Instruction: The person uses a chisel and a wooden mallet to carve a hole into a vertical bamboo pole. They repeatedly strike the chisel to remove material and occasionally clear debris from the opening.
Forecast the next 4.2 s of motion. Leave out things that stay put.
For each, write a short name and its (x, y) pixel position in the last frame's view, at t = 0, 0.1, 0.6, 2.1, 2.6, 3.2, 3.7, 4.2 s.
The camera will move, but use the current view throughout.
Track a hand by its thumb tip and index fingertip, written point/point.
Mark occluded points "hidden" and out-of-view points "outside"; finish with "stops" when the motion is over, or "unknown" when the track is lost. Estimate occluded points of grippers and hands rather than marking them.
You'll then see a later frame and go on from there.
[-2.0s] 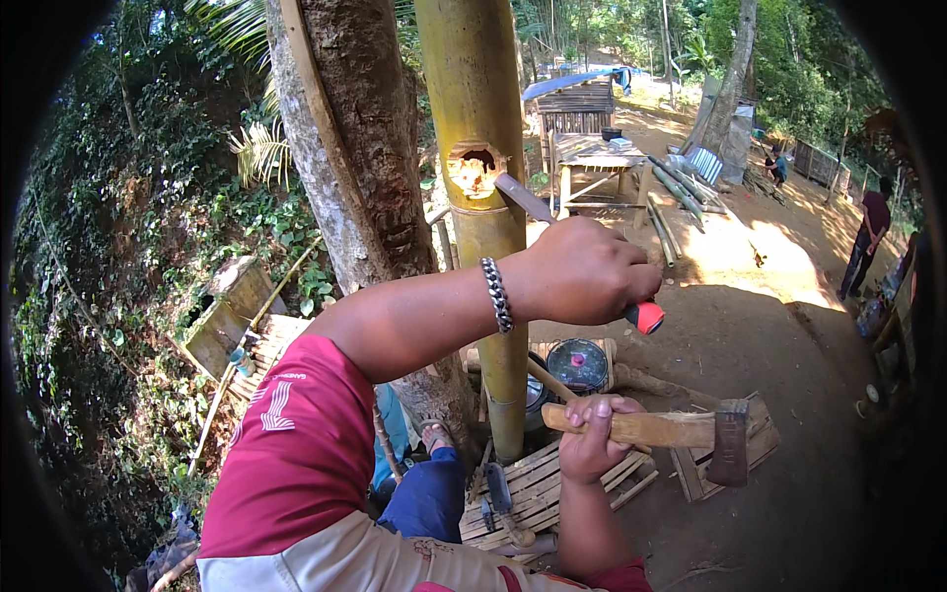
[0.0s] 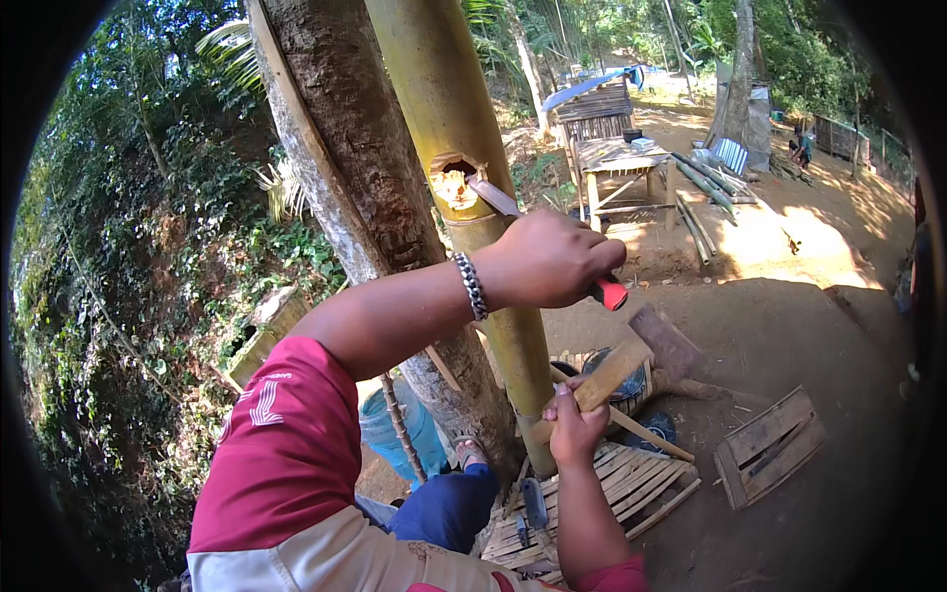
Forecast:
chisel with red and black handle: (547, 243) (545, 245) (377, 245) (500, 286) (481, 287) (474, 283) stops
hatchet with wooden handle: (621, 364) (650, 409) (624, 513) (608, 511) (603, 508) (639, 456) (636, 486) (623, 477)
left hand: (597, 285)/(598, 265) (585, 296)/(592, 280) (415, 270)/(391, 248) (546, 364)/(538, 333) (523, 364)/(513, 328) (535, 340)/(495, 317) stops
right hand: (568, 391)/(578, 391) (591, 418)/(599, 420) (586, 541)/(594, 536) (577, 543)/(583, 539) (576, 540)/(582, 536) (566, 462)/(578, 434) (563, 457)/(568, 446) (561, 457)/(563, 447)

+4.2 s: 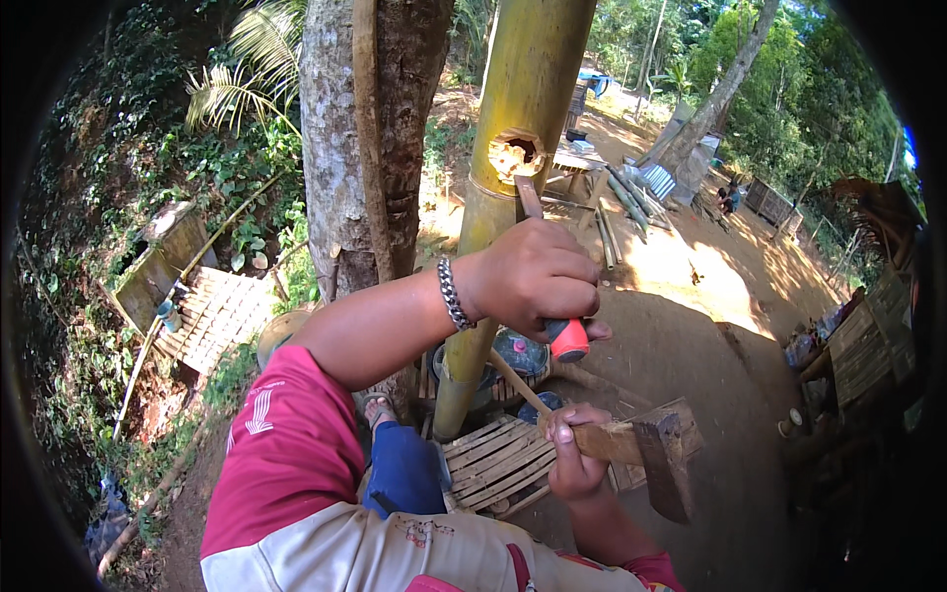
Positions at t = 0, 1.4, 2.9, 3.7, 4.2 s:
hatchet with wooden handle: (618, 444) (580, 479) (555, 407) (557, 498) (582, 492)
left hand: (595, 331)/(569, 303) (583, 324)/(560, 306) (574, 318)/(551, 311) (571, 328)/(546, 315) (570, 329)/(546, 317)
right hand: (562, 428)/(567, 419) (549, 414)/(553, 415) (541, 407)/(547, 412) (543, 419)/(550, 423) (557, 410)/(560, 417)

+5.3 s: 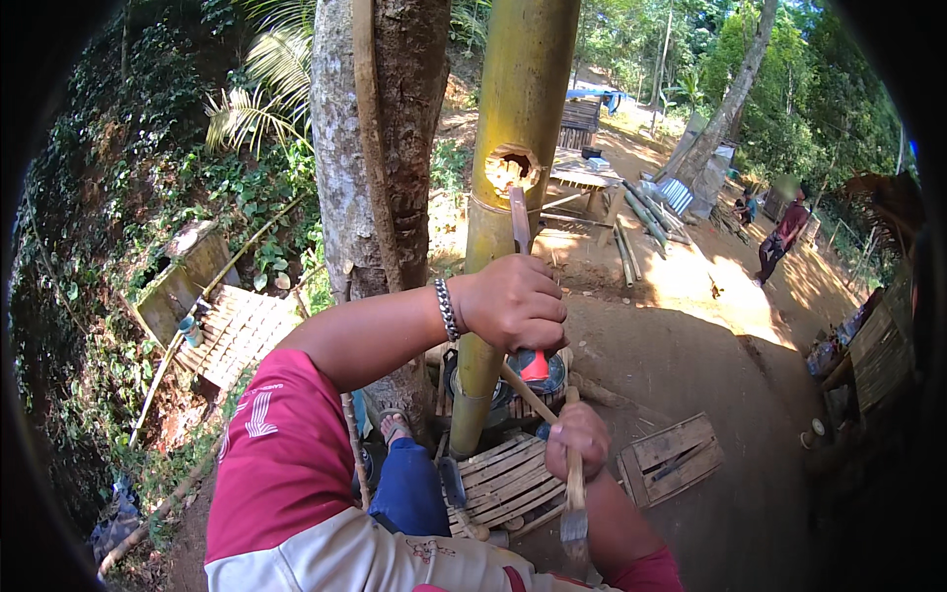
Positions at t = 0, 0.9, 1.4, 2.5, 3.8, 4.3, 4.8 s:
chisel with red and black handle: (527, 283) (522, 277) (523, 280) (522, 267) (450, 162) (398, 214) (242, 391)
hatchet with wooden handle: (574, 488) (553, 405) (551, 430) (567, 434) (557, 570) (569, 570) (579, 550)
left hand: (556, 338)/(532, 324) (553, 339)/(527, 326) (549, 340)/(524, 328) (554, 324)/(534, 313) (498, 185)/(493, 176) (443, 233)/(451, 219) (260, 398)/(245, 384)
right hand: (542, 420)/(548, 415) (546, 412)/(552, 409) (555, 408)/(555, 409) (556, 415)/(563, 409) (546, 585)/(551, 587) (562, 589)/(566, 591) (578, 572)/(582, 574)

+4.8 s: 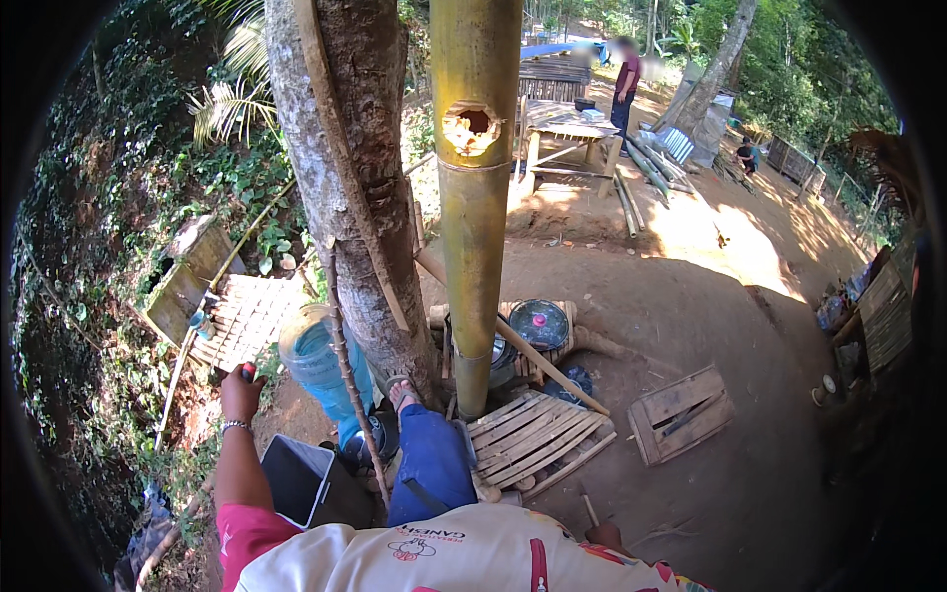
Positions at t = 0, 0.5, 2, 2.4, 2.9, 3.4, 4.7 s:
chisel with red and black handle: (249, 374) (331, 333) (252, 224) (330, 144) (314, 160) (332, 138) (356, 127)
hatchet with wooden handle: (590, 509) (590, 478) (598, 502) (599, 505) (600, 508) (583, 501) (586, 503)
left hand: (266, 378)/(251, 367) (351, 342)/(337, 336) (219, 206)/(219, 203) (294, 123)/(288, 120) (308, 176)/(279, 131) (319, 102)/(321, 107) (393, 102)/(378, 94)
right hand: (589, 532)/(594, 534) (598, 502)/(605, 499) (598, 527)/(610, 524) (603, 544)/(613, 542) (606, 547)/(613, 544) (597, 542)/(604, 542) (590, 537)/(600, 538)

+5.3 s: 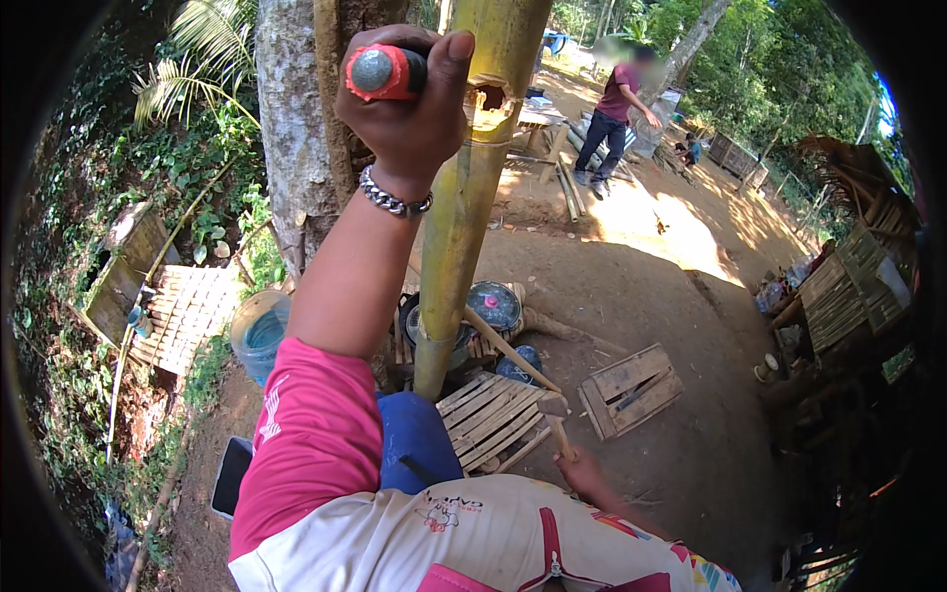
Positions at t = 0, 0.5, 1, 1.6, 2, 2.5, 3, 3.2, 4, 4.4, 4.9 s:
chisel with red and black handle: (407, 74) (428, 50) (441, 35) (416, 21) (421, 15) (418, 8) (405, 41) (351, 175) (494, 200) (482, 196) (475, 206)
hatchet with wooden handle: (559, 432) outside outside outside outside outside outside (816, 26) (613, 381) (597, 384) (590, 363)
left hand: (458, 41)/(421, 43) (489, 19)/(455, 26) (489, 8)/(463, 15) outside/(443, 8) outside outside (438, 3)/(423, 19) (375, 144)/(362, 150) (556, 266)/(533, 227) (549, 248)/(513, 205) (540, 225)/(511, 202)
right hand: (556, 458)/(559, 456) (689, 90)/(662, 37) (658, 74)/(634, 15) (615, 0)/outside outside outside unknown

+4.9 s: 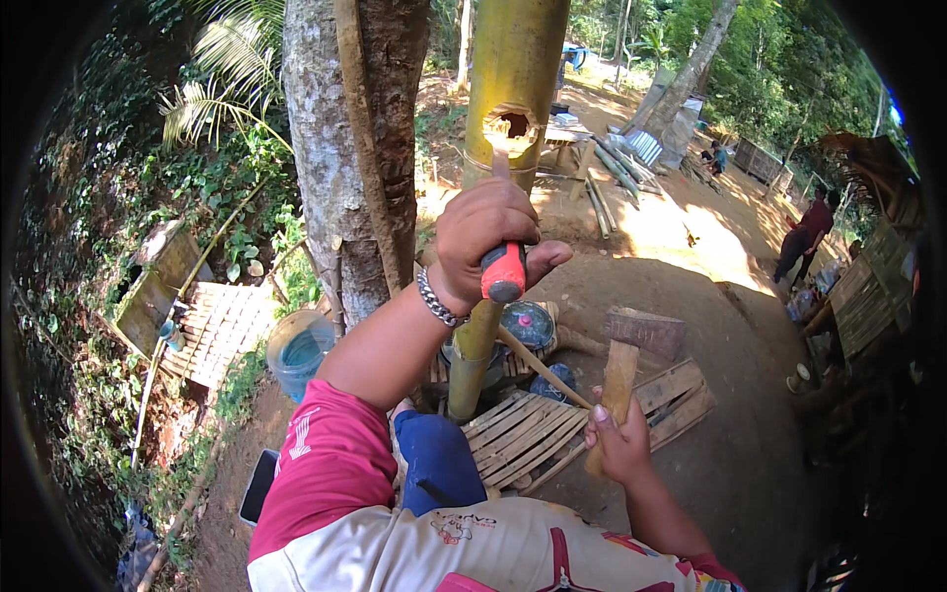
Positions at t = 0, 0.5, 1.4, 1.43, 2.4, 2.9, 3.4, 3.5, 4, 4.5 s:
chisel with red and black handle: (502, 234) (518, 232) (486, 216) (487, 215) (502, 225) (506, 220) (506, 218) (498, 206) (491, 210) (479, 216)
hatchet with wooden handle: (618, 380) (613, 386) (606, 414) (607, 413) (604, 385) (583, 370) (611, 438) (571, 328) (534, 324) (519, 360)
left hand: (564, 250)/(535, 229) (575, 256)/(552, 241) (530, 253)/(483, 221) (530, 253)/(484, 222) (550, 223)/(524, 233) (556, 219)/(530, 228) (554, 212)/(528, 221) (550, 209)/(523, 220) (540, 214)/(514, 224) (523, 210)/(497, 223)
right hand: (598, 407)/(595, 393) (593, 417)/(589, 400) (588, 440)/(587, 427) (588, 440)/(586, 427) (562, 391)/(573, 364) (571, 378)/(579, 354) (578, 371)/(578, 352) (576, 354)/(576, 332) (550, 349)/(549, 324) (558, 361)/(548, 336)

